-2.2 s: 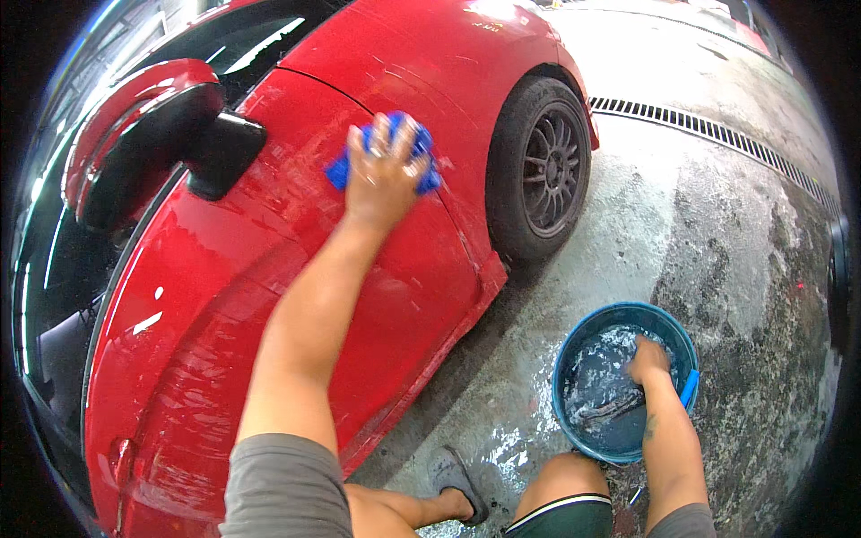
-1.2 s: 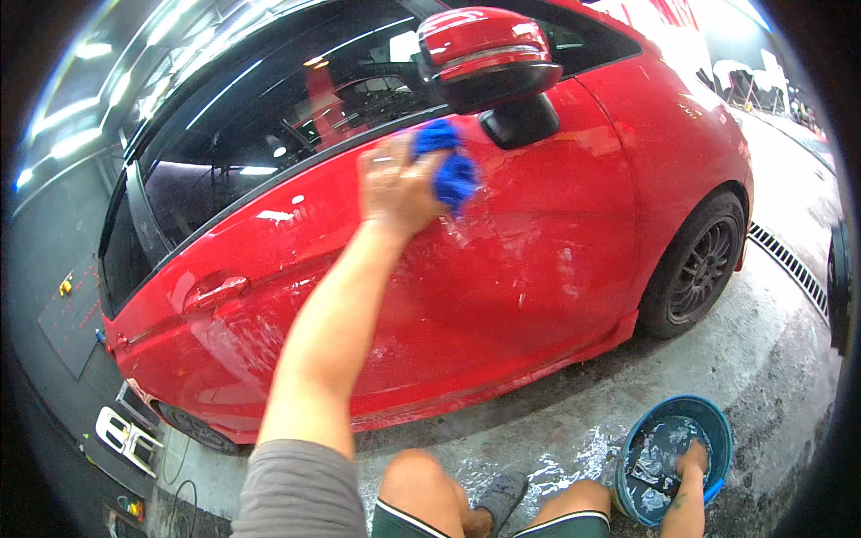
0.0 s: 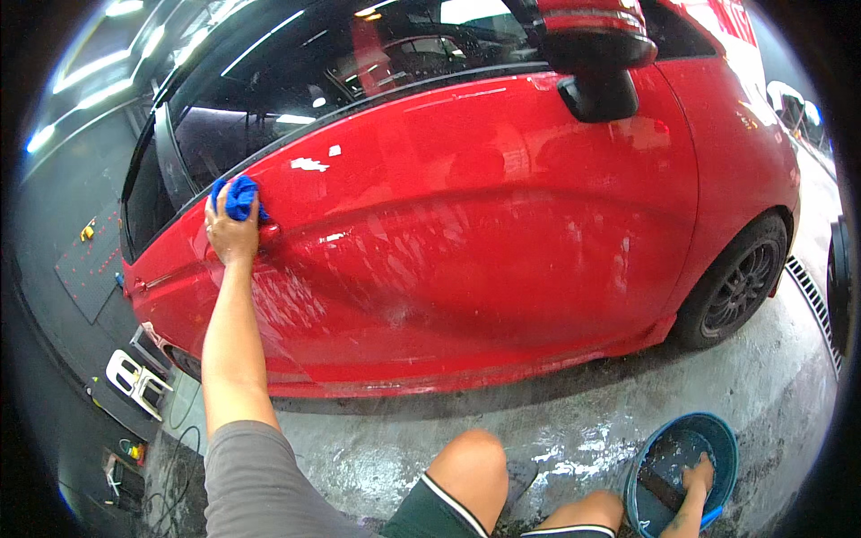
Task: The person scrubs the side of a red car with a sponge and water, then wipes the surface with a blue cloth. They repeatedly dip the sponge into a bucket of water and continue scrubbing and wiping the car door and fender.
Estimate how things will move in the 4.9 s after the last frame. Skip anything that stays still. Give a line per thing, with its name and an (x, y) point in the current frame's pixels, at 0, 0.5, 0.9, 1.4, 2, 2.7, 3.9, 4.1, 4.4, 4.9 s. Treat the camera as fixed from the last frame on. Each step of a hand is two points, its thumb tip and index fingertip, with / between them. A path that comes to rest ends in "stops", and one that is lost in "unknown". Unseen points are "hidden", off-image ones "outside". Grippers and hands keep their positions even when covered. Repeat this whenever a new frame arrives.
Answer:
blue cloth: (241, 199) (434, 221) (666, 243) (650, 474) (683, 461) (479, 118) (539, 137) stops
black and yellow sanding sponge: hidden hidden hidden hidden hidden (681, 481) (578, 232) (477, 243) (653, 251) (490, 241)
left hand: (257, 198)/(233, 180) (464, 240)/(469, 213) (677, 276)/(682, 270) (639, 494)/(654, 486) (669, 467)/(682, 455) (457, 129)/(482, 96) (522, 151)/(544, 121) stops
right hand: (683, 473)/(703, 453) (682, 467)/(703, 450) (679, 462)/(702, 448) (685, 465)/(690, 453) (661, 486)/(669, 480) (684, 494)/(691, 487) (549, 229)/(587, 214) (454, 252)/(486, 220) (639, 243)/(663, 235) (466, 253)/(497, 222)

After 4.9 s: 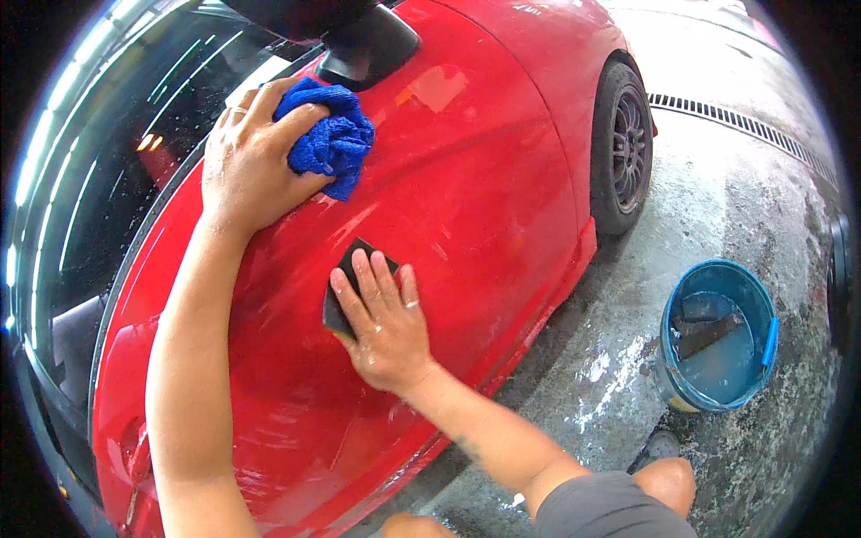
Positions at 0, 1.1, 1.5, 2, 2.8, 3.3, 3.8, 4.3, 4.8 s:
blue cloth: (328, 134) (322, 138) (318, 138) (321, 135) (324, 133) (319, 145) (313, 151) (317, 145) (328, 139)
black and yellow sanding sponge: (355, 286) (481, 170) (337, 275) (343, 264) (342, 262) (415, 218) (404, 227) (321, 294) (324, 286)
left hand: (317, 161)/(321, 110) (313, 169)/(316, 115) (311, 167)/(315, 114) (317, 165)/(318, 112) (313, 165)/(318, 110) (303, 173)/(307, 122) (295, 180)/(301, 129) (305, 175)/(313, 123) (317, 165)/(320, 116)
right hand: (341, 318)/(346, 261) (441, 204)/(461, 160) (336, 305)/(337, 244) (347, 293)/(347, 233) (343, 295)/(351, 234) (405, 239)/(426, 184) (390, 253)/(409, 193) (321, 321)/(324, 258) (322, 321)/(321, 255)

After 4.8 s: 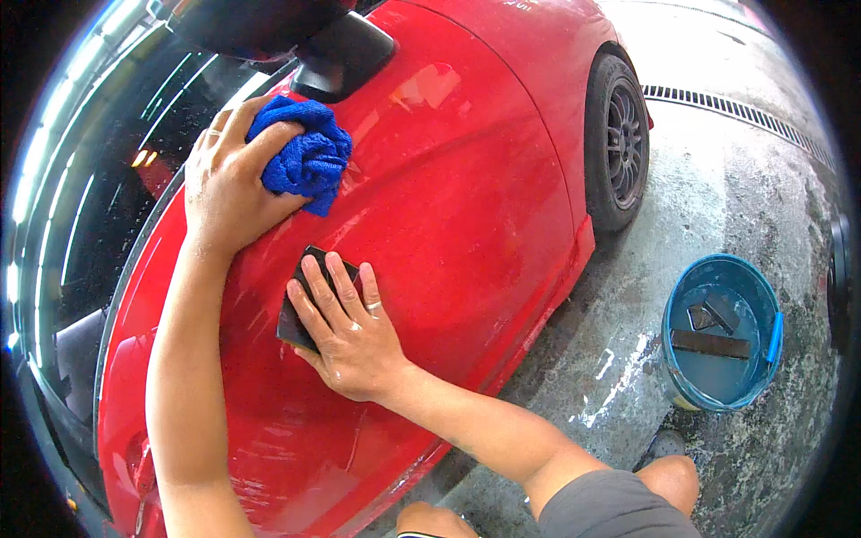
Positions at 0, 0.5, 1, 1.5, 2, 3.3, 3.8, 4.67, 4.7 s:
blue cloth: (305, 151) (308, 145) (294, 153) (294, 153) (297, 150) (253, 124) stops
black and yellow sanding sponge: (312, 299) (489, 155) (417, 183) (535, 129) (580, 162) (525, 130) (505, 134) (559, 203) (562, 201)
left hand: (296, 178)/(295, 128) (298, 179)/(297, 124) (286, 181)/(286, 129) (287, 182)/(288, 127) (306, 185)/(287, 132) (243, 144)/(238, 106) stops
right hand: (312, 334)/(307, 267) (460, 166)/(487, 134) (387, 223)/(410, 165) (522, 132)/(537, 114) (577, 167)/(595, 157) (518, 141)/(532, 121) (502, 153)/(515, 125) (549, 202)/(557, 180) (551, 201)/(560, 179)

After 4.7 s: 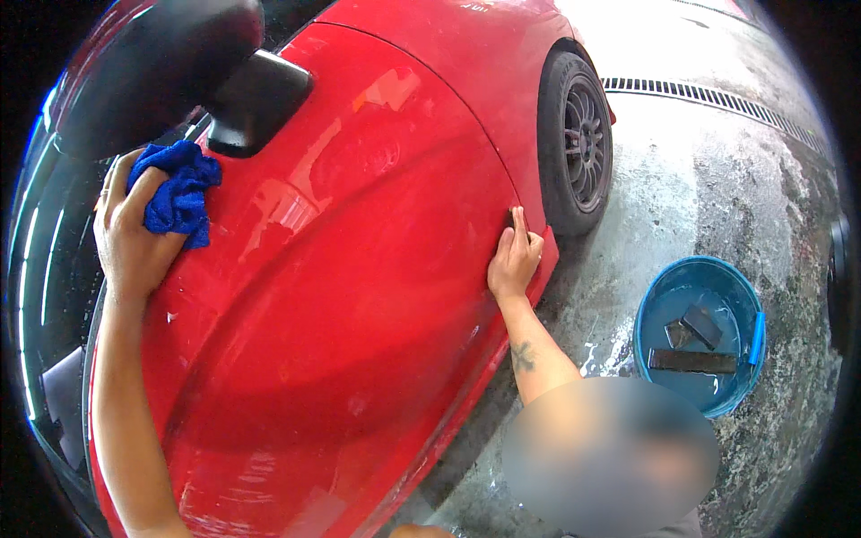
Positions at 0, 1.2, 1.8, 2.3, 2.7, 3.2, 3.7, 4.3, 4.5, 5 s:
blue cloth: (178, 190) (154, 186) (170, 192) (178, 190) (190, 177) (168, 260) (146, 283) (144, 281) (150, 270) (148, 270)
black and yellow sanding sponge: (514, 221) (488, 179) (463, 156) (238, 361) (418, 179) (290, 292) (235, 369) (240, 329) (378, 185) (412, 162)
left hand: (173, 207)/(160, 166) (138, 204)/(130, 166) (156, 207)/(145, 167) (176, 205)/(159, 170) (188, 198)/(175, 156) (160, 282)/(149, 242) (151, 296)/(132, 266) (149, 295)/(129, 264) (152, 287)/(133, 255) (150, 288)/(131, 255)
right hand: (502, 221)/(510, 198) (477, 193)/(490, 178) (452, 167)/(462, 145) (264, 357)/(240, 321) (410, 202)/(410, 172) (300, 301)/(285, 266) (255, 371)/(225, 348) (263, 334)/(234, 307) (357, 221)/(353, 181) (394, 192)/(398, 154)

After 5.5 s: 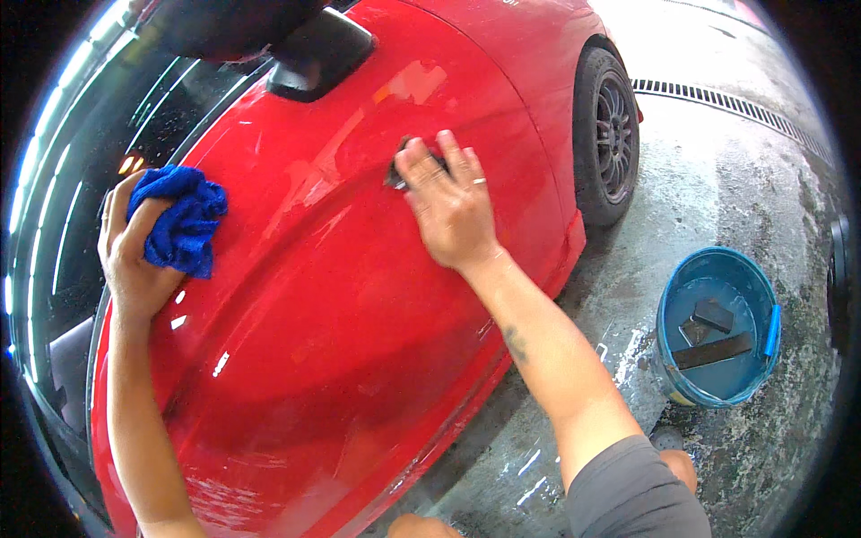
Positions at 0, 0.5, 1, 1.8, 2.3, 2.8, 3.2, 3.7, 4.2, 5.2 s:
blue cloth: (182, 218) (178, 228) (197, 209) (199, 204) (199, 201) (198, 205) (198, 203) (194, 207) (179, 219) (241, 163)
black and yellow sanding sponge: (412, 165) (496, 127) (377, 207) (233, 361) (232, 349) (253, 329) (397, 186) (488, 138) (394, 186) (455, 189)
left hand: (179, 232)/(163, 199) (182, 241)/(164, 206) (192, 229)/(183, 187) (197, 224)/(181, 185) (197, 220)/(183, 181) (198, 222)/(184, 184) (195, 224)/(181, 185) (189, 226)/(172, 191) (179, 232)/(163, 197) (236, 177)/(235, 135)
right hand: (405, 196)/(394, 161) (484, 146)/(489, 120) (370, 237)/(347, 208) (250, 364)/(224, 334) (249, 369)/(226, 336) (271, 343)/(246, 307) (384, 215)/(373, 181) (463, 162)/(467, 134) (396, 212)/(384, 179) (392, 205)/(448, 170)

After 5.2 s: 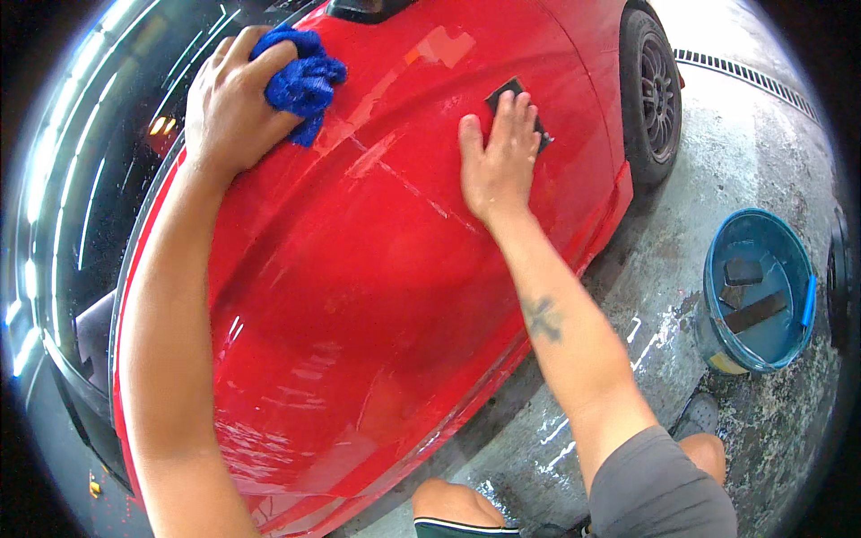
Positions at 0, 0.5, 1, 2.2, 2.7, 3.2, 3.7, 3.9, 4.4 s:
blue cloth: (301, 81) (300, 84) (301, 84) (320, 89) (376, 78) (406, 56) (397, 61) (407, 57) (410, 56)
black and yellow sanding sponge: (518, 117) (491, 140) (468, 160) (423, 166) (460, 153) (554, 88) (478, 138) (563, 87) (575, 86)
left hand: (296, 95)/(296, 54) (299, 93)/(292, 58) (302, 96)/(298, 56) (320, 99)/(313, 63) (369, 81)/(368, 49) (398, 68)/(395, 35) (394, 74)/(392, 38) (394, 70)/(391, 35) (401, 67)/(393, 36)
right hand: (456, 128)/(509, 101) (437, 181)/(486, 132) (418, 205)/(467, 152) (342, 232)/(398, 158) (384, 199)/(449, 139) (509, 92)/(548, 73) (410, 164)/(473, 112) (501, 73)/(550, 71) (513, 81)/(562, 71)

